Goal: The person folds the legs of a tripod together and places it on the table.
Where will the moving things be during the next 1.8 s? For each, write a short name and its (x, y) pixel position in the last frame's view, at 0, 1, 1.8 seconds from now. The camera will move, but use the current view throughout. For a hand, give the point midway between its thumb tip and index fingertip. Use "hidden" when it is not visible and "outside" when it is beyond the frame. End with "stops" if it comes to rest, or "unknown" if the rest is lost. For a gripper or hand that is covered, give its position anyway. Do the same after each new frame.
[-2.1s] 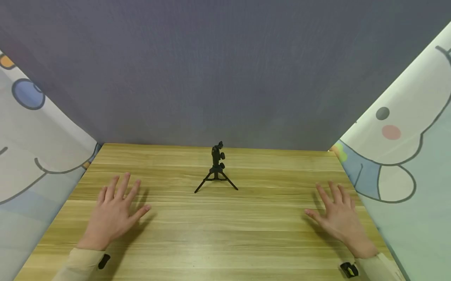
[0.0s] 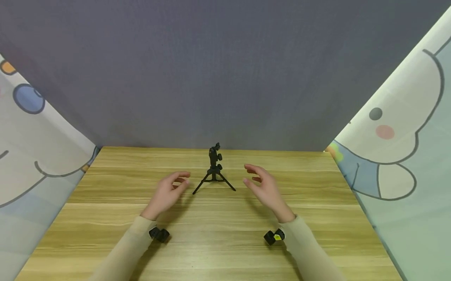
left hand: (187, 180) (205, 179) (208, 179)
right hand: (243, 174) (217, 151) (207, 150)

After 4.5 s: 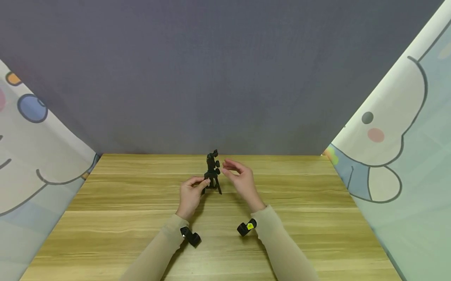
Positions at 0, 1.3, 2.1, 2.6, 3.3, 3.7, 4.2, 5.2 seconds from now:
right hand: (222, 167) (213, 187) (227, 182) (229, 180) (227, 183) (221, 187) (218, 190) (217, 192)

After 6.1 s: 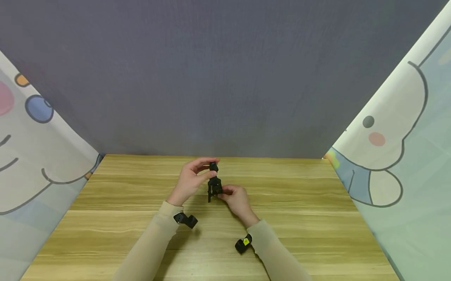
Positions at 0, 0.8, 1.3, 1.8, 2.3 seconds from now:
small black tripod: (214, 182) (221, 183) (227, 186) (228, 189) (227, 191)
left hand: (214, 168) (200, 171) (203, 178) (204, 186) (204, 190)
right hand: (216, 196) (237, 192) (247, 191) stops

